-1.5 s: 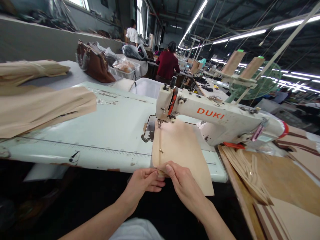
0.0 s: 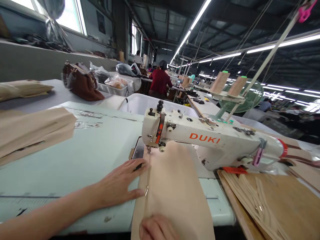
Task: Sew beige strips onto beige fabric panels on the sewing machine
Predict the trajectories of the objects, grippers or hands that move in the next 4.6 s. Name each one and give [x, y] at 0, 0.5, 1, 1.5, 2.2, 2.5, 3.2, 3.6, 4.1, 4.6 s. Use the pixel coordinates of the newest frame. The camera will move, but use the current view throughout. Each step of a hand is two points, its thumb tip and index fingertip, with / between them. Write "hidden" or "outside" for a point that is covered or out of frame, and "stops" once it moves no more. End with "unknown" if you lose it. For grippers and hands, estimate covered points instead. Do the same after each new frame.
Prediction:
beige fabric panel with zipper strip: [171, 193] [169, 177] [169, 173] [167, 171] [166, 182] [170, 175] [169, 161] [170, 157] [168, 157] [165, 162]
left hand: [142, 191]/[150, 167] [142, 182]/[151, 160] [139, 177]/[151, 161] [139, 186]/[150, 174] [135, 188]/[151, 181] [134, 187]/[151, 177] [140, 167]/[152, 160] [143, 162]/[154, 156] stops

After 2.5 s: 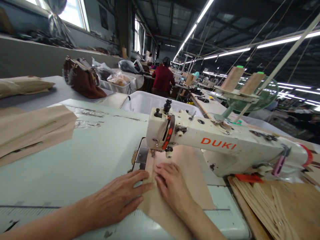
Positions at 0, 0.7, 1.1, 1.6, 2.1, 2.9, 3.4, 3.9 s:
beige fabric panel with zipper strip: [178, 183] [175, 167] [176, 163] [175, 163] [171, 169] [172, 196] [172, 189] [172, 197]
left hand: [138, 197]/[156, 187] [144, 173]/[157, 166] [146, 168]/[158, 161] [146, 167]/[159, 161] [146, 167]/[158, 161] [140, 172]/[153, 161] stops
right hand: [158, 176]/[153, 173] [161, 165]/[154, 163] [162, 163]/[154, 158] [165, 165]/[155, 157] unknown

